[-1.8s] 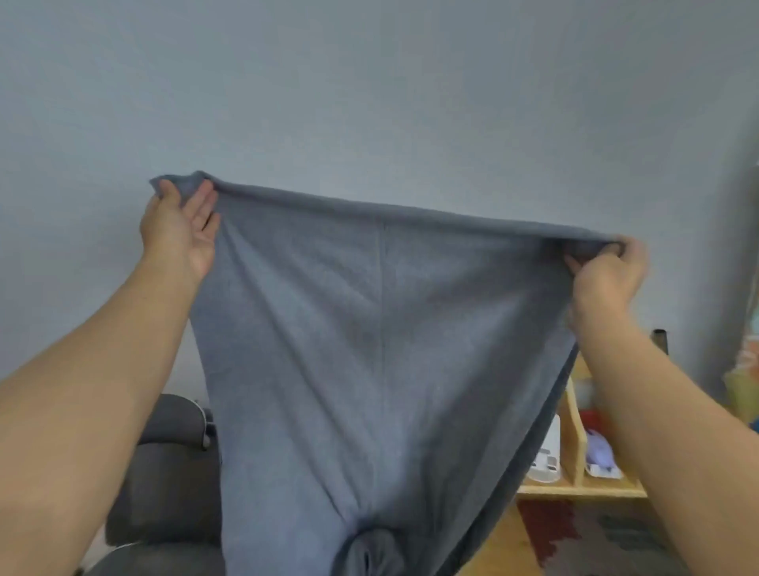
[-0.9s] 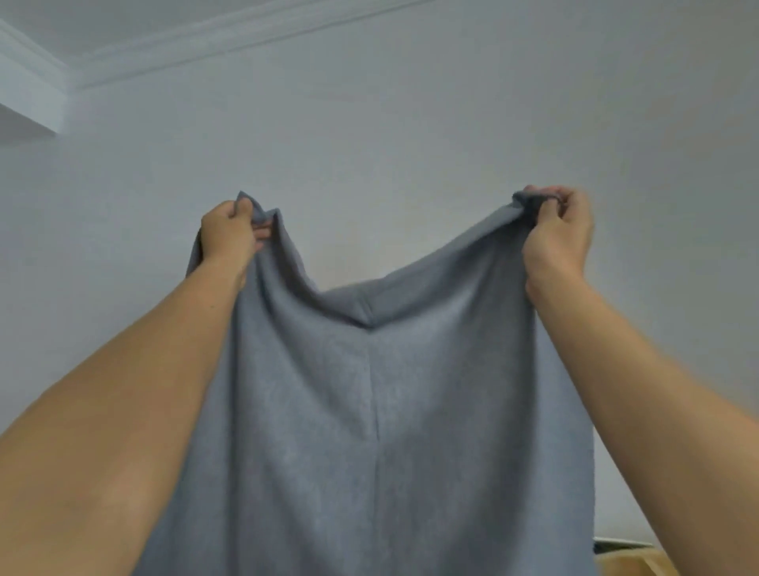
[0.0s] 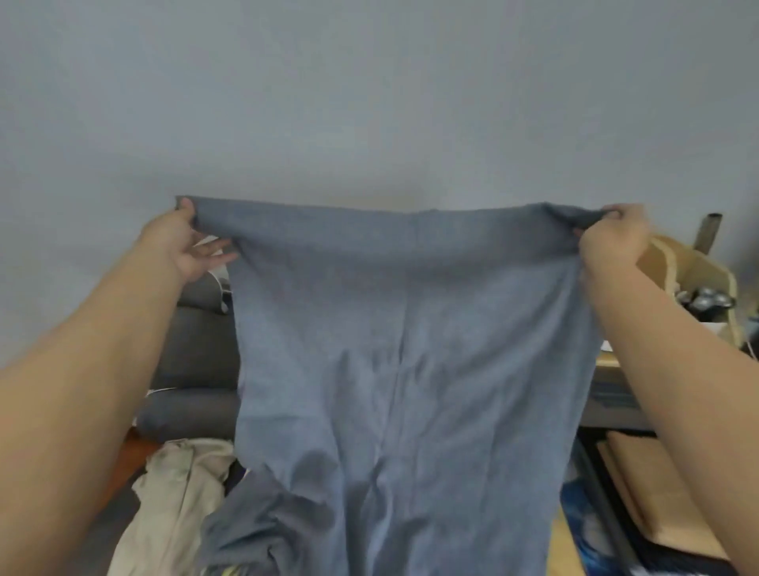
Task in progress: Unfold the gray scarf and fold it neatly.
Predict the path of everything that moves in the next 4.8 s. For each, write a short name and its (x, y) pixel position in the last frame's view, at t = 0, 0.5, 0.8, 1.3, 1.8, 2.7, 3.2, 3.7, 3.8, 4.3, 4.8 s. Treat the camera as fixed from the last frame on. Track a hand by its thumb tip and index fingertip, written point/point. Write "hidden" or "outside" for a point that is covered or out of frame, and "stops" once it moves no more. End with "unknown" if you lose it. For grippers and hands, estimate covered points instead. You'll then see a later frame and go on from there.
gray fringed scarf: (401, 392) (405, 510) (397, 512) (393, 530) (411, 450) (417, 326) (402, 446) (398, 485) (398, 485) (402, 460) (405, 488)
left hand: (196, 200)/(211, 212) (302, 411)/(296, 429) (302, 514)/(302, 525) outside (238, 293)/(268, 297) (252, 148)/(280, 149) (234, 309)/(259, 307) (256, 437)/(265, 447) (257, 452)/(261, 464) (252, 328)/(262, 330) (262, 445)/(278, 448)
right hand: (616, 214)/(599, 212) (528, 409)/(523, 418) (507, 529)/(496, 532) outside/(514, 558) (556, 335)/(550, 318) (558, 195)/(552, 183) (564, 356)/(568, 351) (534, 480)/(539, 486) (534, 489)/(539, 495) (565, 390)/(554, 376) (548, 459)/(540, 463)

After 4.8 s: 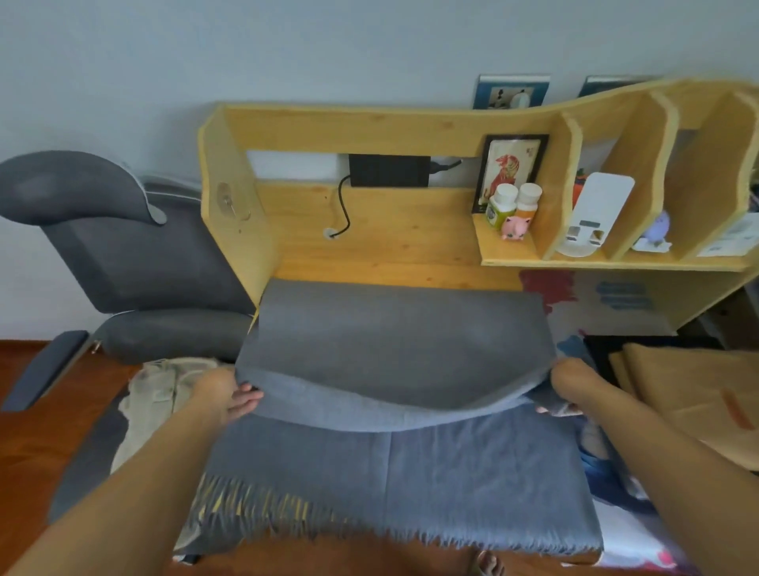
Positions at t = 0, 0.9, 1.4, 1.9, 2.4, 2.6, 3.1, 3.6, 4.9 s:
gray fringed scarf: (397, 413) (398, 355) (394, 380) (410, 391) (401, 400) (394, 402) stops
left hand: (232, 377)/(251, 378) (292, 268)/(292, 266) (289, 375)/(274, 363) (277, 499)/(255, 478) (234, 465)/(226, 482) (208, 460)/(205, 477) (232, 459)/(215, 473) (233, 459)/(220, 458) (217, 461)/(211, 478)
right hand: (557, 376)/(546, 379) (513, 288)/(509, 281) (474, 360)/(483, 336) (466, 414)/(479, 395) (397, 456)/(409, 423) (397, 459)/(405, 416) (536, 474)/(556, 447) (556, 473)/(589, 462) (575, 482)/(587, 489)

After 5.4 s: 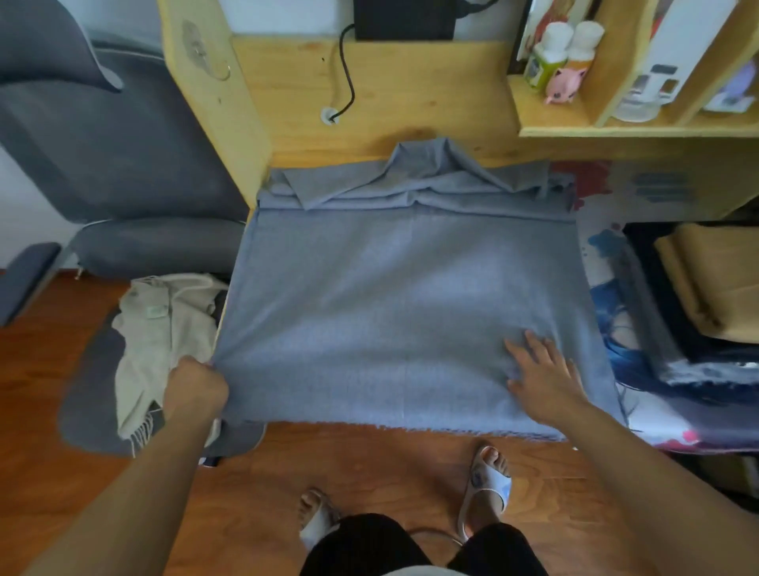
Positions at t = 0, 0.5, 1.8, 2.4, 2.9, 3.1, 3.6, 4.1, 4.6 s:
gray fringed scarf: (413, 299) (403, 288) (353, 302) (388, 284) (406, 274) (404, 265) (382, 257) (367, 249) (358, 241)
left hand: (206, 375)/(198, 378) (222, 377)/(212, 390) (201, 397)/(203, 412) (247, 280)/(218, 288) (286, 233)/(262, 238) (287, 226)/(278, 246) (274, 238)/(267, 250) (275, 243)/(269, 252) (266, 241)/(252, 250)
right hand: (510, 378)/(510, 339) (306, 345)/(299, 325) (248, 219)/(247, 205) (345, 234)/(349, 208) (373, 242)/(371, 215) (323, 226)/(324, 212) (306, 201)/(288, 191) (291, 190)/(275, 193) (295, 180)/(285, 176)

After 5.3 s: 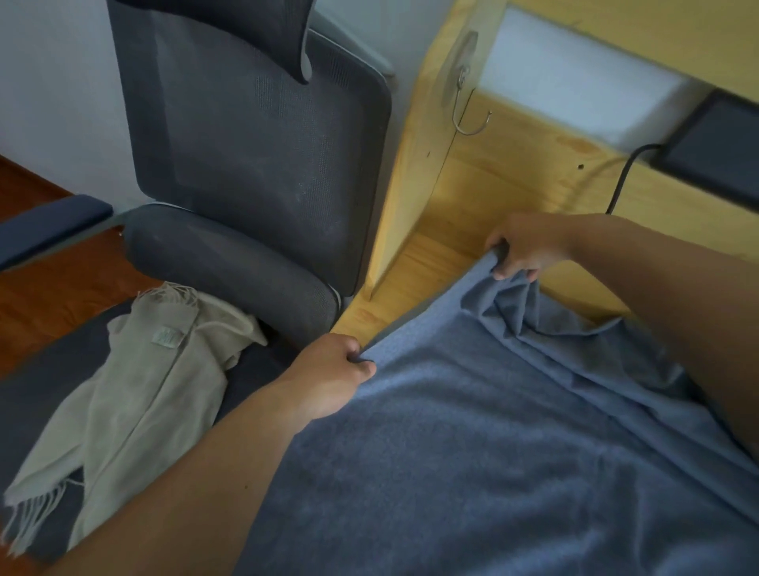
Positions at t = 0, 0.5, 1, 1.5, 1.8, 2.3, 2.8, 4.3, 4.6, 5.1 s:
gray fringed scarf: (528, 445) (524, 452) (516, 454) (555, 481) (549, 513) (568, 560) (567, 547) (558, 549) (566, 564) outside
left hand: (371, 360)/(346, 367) (373, 359)/(354, 365) (363, 351)/(344, 363) (434, 374)/(433, 333) (413, 345)/(393, 315) (393, 329)/(368, 312) (389, 328)/(359, 327) (516, 396)/(487, 347) (497, 389)/(477, 341) outside/(477, 575)
right hand: (493, 277)/(495, 268) (483, 268)/(482, 260) (437, 233)/(473, 255) (462, 397)/(475, 364) (588, 518)/(604, 474) (621, 563)/(632, 505) (617, 558)/(627, 510) (701, 570)/(696, 530) outside/(723, 544) outside

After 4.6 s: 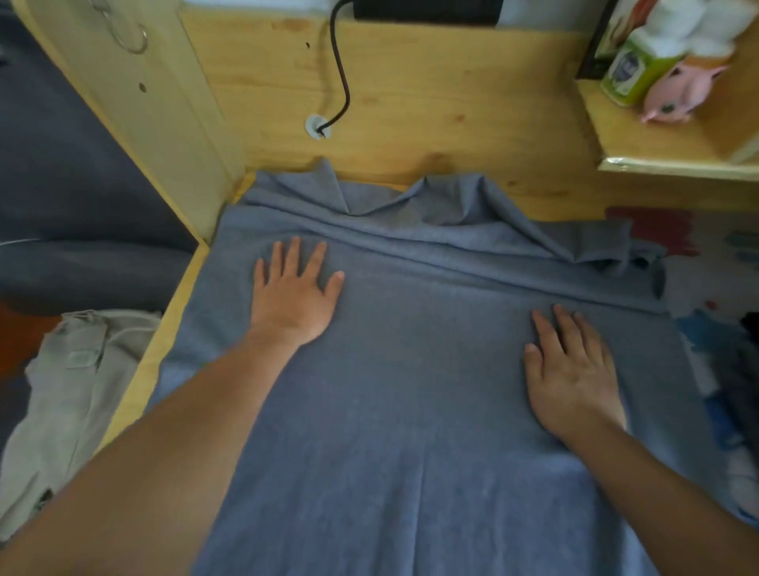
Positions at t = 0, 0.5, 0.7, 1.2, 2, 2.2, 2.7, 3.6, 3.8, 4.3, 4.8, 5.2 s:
gray fringed scarf: (425, 380) (401, 390) (373, 383) (373, 388) (378, 416) (379, 416) (404, 406) (409, 405) (411, 411) (413, 410) (409, 413) (414, 372)
left hand: (335, 273)/(315, 242) (365, 471)/(344, 413) (291, 441)/(274, 391) (278, 438)/(255, 388) (292, 445)/(265, 393) (291, 445)/(264, 391) (421, 554)/(426, 471) (418, 562)/(431, 467) (420, 565)/(432, 467) (416, 571)/(431, 467) (412, 521)/(401, 444) (329, 291)/(310, 255)
right hand: (534, 344)/(543, 315) (497, 469)/(509, 419) (635, 540)/(640, 489) (691, 570)/outside outside outside outside outside outside outside outside/(675, 537) (524, 314)/(551, 284)

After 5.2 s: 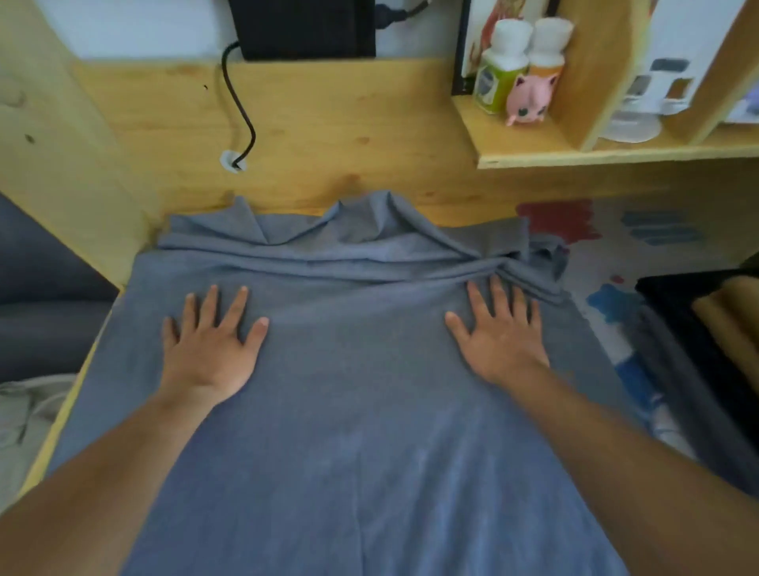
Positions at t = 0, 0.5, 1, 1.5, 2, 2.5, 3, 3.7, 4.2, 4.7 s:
gray fringed scarf: (356, 386) (365, 359) (373, 462) (368, 478) (375, 472) (361, 496) (358, 521) (349, 496) (355, 490) (352, 485)
left hand: (260, 318)/(238, 285) (269, 271)/(241, 267) (285, 574)/(257, 497) (104, 561)/outside (68, 565)/outside outside outside outside/(334, 494) (343, 545)/(333, 485) (335, 519)/(325, 511)
right hand: (451, 312)/(474, 280) (450, 264)/(471, 242) (515, 489)/(525, 417) (479, 526)/(490, 450) (471, 545)/(489, 460) (467, 534)/(486, 459) (466, 527)/(486, 452) (652, 536)/(708, 523) (680, 524)/(658, 498) (655, 518)/(678, 508)

